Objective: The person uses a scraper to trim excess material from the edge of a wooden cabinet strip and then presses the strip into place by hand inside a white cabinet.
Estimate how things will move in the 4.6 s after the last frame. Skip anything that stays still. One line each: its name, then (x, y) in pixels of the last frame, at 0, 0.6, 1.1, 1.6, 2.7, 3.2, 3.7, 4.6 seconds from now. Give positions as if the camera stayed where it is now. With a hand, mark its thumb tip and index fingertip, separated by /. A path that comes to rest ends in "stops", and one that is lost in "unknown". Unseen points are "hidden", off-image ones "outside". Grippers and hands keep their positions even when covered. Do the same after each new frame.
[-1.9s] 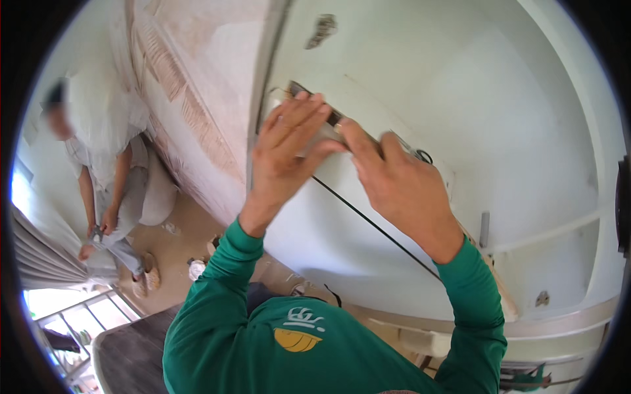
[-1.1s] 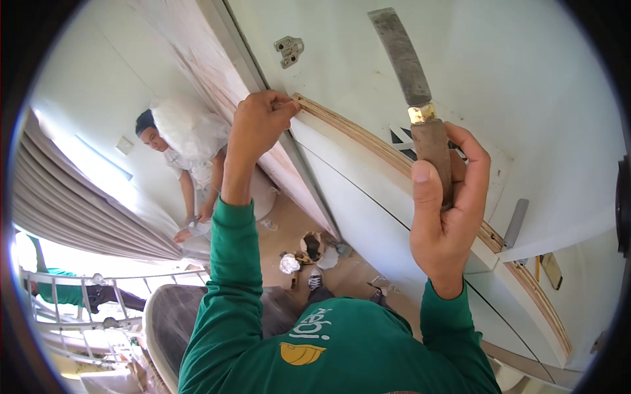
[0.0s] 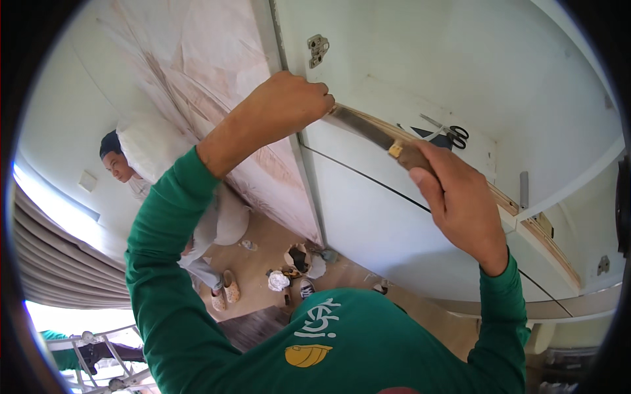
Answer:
wood-handled scraper knife: (396, 149) (377, 137) (385, 155) (373, 140) (372, 135) (372, 134) (373, 136) (360, 130)
left hand: (310, 107)/(310, 104) (308, 108)/(314, 104) (307, 107)/(314, 103) (311, 106)/(313, 102) (303, 94)/(306, 90) (306, 94)/(310, 89) (304, 93)/(313, 89) (312, 94)/(309, 92)
right hand: (416, 173)/(421, 144) (419, 168)/(388, 138) (401, 178)/(400, 146) (387, 156)/(390, 143) (389, 149)/(390, 136) (385, 152)/(388, 138) (383, 148)/(387, 137) (374, 144)/(377, 130)

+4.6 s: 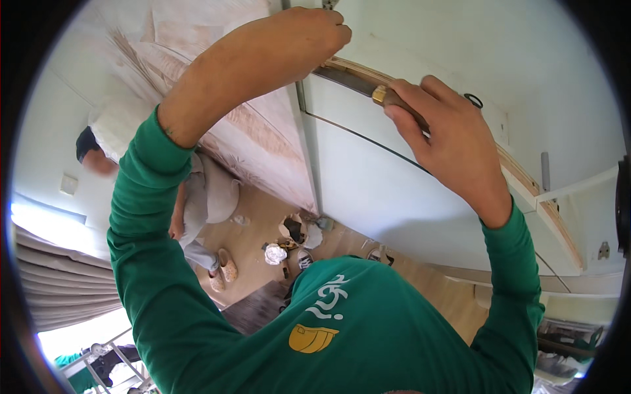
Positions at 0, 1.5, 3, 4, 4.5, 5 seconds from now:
wood-handled scraper knife: (380, 95) (373, 94) (483, 99) (430, 138) (338, 142) (282, 126)
left hand: (319, 52)/(314, 49) (307, 52)/(301, 50) (287, 71)/(296, 65) (284, 146)/(284, 116) (316, 167)/(350, 150) (306, 137)/(304, 122)
right hand: (397, 111)/(399, 95) (390, 114)/(397, 100) (489, 120)/(490, 104) (420, 172)/(428, 146) (325, 190)/(354, 151) (242, 203)/(241, 150)

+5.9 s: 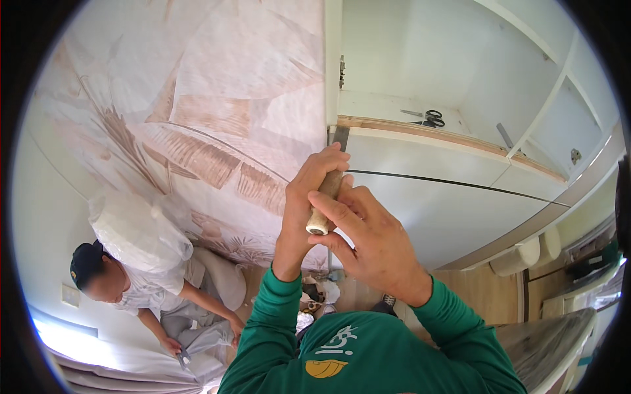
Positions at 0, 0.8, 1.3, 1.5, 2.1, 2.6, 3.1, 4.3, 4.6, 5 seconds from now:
wood-handled scraper knife: (333, 171) (328, 171) (325, 193) (342, 188) (318, 171) (319, 165) (329, 161) (401, 127) (385, 127) (379, 128)
left hand: (348, 179)/(343, 166) (341, 179)/(332, 153) (348, 203)/(343, 203) (363, 194)/(360, 192) (341, 171)/(335, 166) (340, 167)/(334, 161) (349, 169)/(340, 161) (384, 173)/(363, 153) (375, 164)/(361, 148) (335, 152)/(299, 142)
right hand: (318, 242)/(316, 195) (236, 240)/(224, 170) (383, 166)/(398, 129) (371, 181)/(380, 153) (371, 194)/(383, 157) (364, 199)/(378, 157) (236, 279)/(197, 256) (406, 131)/(394, 116) (400, 139)/(368, 116) (393, 137)/(364, 115)

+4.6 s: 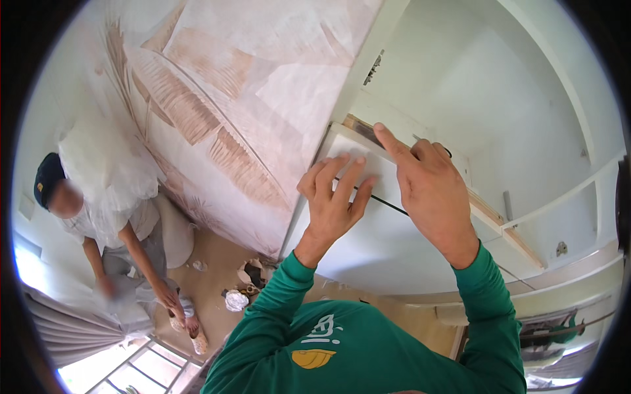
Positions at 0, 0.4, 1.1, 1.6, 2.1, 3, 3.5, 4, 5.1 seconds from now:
wood-handled scraper knife: (394, 149) (388, 147) (386, 148) (407, 140) (437, 157) (435, 148) (463, 166) (455, 163) (383, 150)
left hand: (366, 181)/(358, 159) (329, 152)/(293, 127) (325, 151)/(286, 124) (307, 151)/(293, 131) (331, 123)/(314, 122) (312, 206)/(299, 193) (323, 145)/(313, 114) (324, 167)/(320, 132) (270, 240)/(276, 231)
right hand: (405, 168)/(381, 129) (398, 162)/(377, 126) (396, 165)/(378, 130) (407, 140)/(394, 116) (448, 137)/(433, 121) (441, 147)/(432, 128) (479, 148)/(458, 130) (451, 158)/(454, 131) (394, 168)/(375, 144)

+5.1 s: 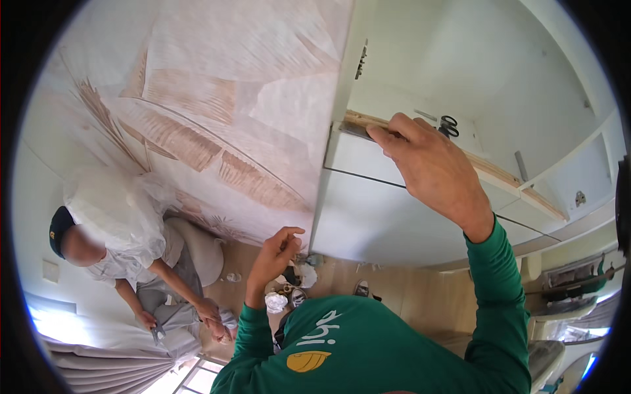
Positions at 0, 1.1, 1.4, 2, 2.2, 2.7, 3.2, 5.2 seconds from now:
wood-handled scraper knife: (387, 137) (444, 151) (405, 128) (399, 125) (395, 124) (392, 125) (392, 127) (450, 138)
left hand: (297, 242)/(301, 232) (391, 189)/(380, 163) (385, 166)/(358, 138) (392, 162)/(354, 136) (392, 162)/(354, 136) (392, 164)/(354, 137) (394, 167)/(357, 140) (307, 143)/(315, 125)
right hand: (402, 153)/(379, 133) (439, 155)/(427, 122) (421, 135)/(385, 106) (412, 138)/(378, 104) (411, 142)/(378, 105) (407, 143)/(375, 106) (397, 151)/(375, 107) (459, 107)/(440, 113)

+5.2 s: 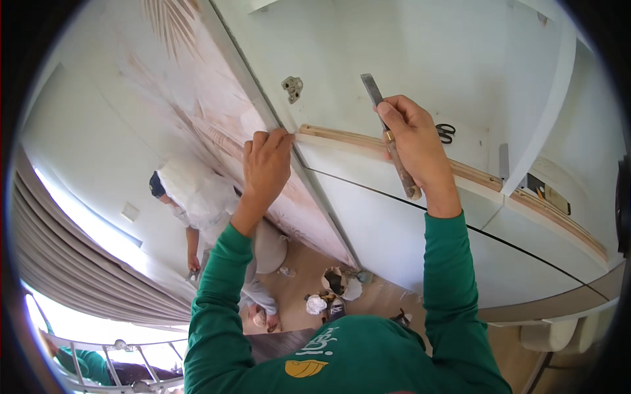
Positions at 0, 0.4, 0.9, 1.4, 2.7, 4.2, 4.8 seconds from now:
wood-handled scraper knife: (388, 136) (388, 138) (359, 184) (350, 142) (360, 134) (363, 122) (367, 123)
left hand: (287, 149)/(292, 137) (296, 151)/(290, 147) (333, 157)/(345, 158) (341, 150)/(348, 149) (300, 148)/(301, 128) (284, 141)/(298, 128) (285, 143)/(298, 132)
right hand: (382, 104)/(378, 115) (379, 111)/(378, 120) (366, 209)/(366, 173) (368, 164)/(351, 137) (369, 153)/(372, 128) (375, 140)/(380, 119) (378, 142)/(384, 121)

